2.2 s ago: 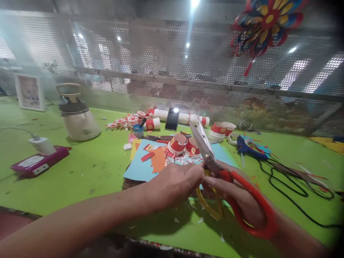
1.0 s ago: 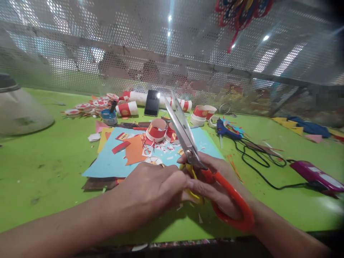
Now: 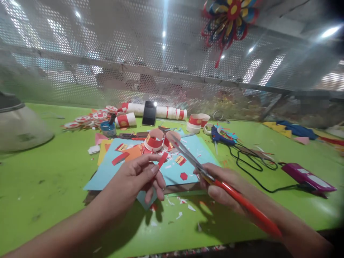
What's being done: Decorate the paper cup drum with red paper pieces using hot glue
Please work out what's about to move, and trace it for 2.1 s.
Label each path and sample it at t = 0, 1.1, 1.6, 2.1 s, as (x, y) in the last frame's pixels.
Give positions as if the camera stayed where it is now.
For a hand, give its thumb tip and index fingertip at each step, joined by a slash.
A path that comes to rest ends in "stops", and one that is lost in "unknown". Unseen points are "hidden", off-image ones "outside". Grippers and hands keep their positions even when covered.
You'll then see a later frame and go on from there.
scissors with red and yellow handles: (207, 177) (201, 184) (202, 156) (211, 155)
narrow red paper strip: (162, 160) (168, 169) (183, 183) (177, 162)
left hand: (164, 166)/(164, 163) (170, 177)/(167, 181) (183, 182)/(175, 191) (178, 171)/(175, 172)
right hand: (204, 190)/(203, 188) (203, 201)/(196, 199) (192, 175)/(185, 161) (193, 168)/(193, 155)

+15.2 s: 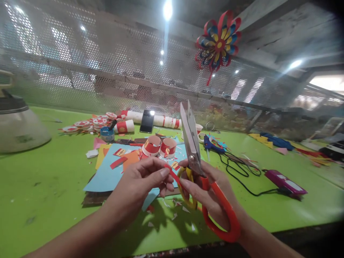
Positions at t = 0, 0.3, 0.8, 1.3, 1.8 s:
scissors with red and yellow handles: (196, 166) (199, 165) (191, 159) (206, 182) (219, 248)
narrow red paper strip: (174, 176) (174, 174) (177, 179) (169, 167) (172, 186)
left hand: (171, 171)/(170, 173) (174, 173)/(170, 176) (178, 178)/(174, 186) (169, 170)/(166, 173) (171, 192)/(169, 197)
right hand: (183, 182)/(180, 169) (186, 178)/(184, 164) (181, 177)/(178, 164) (207, 188)/(203, 201) outside

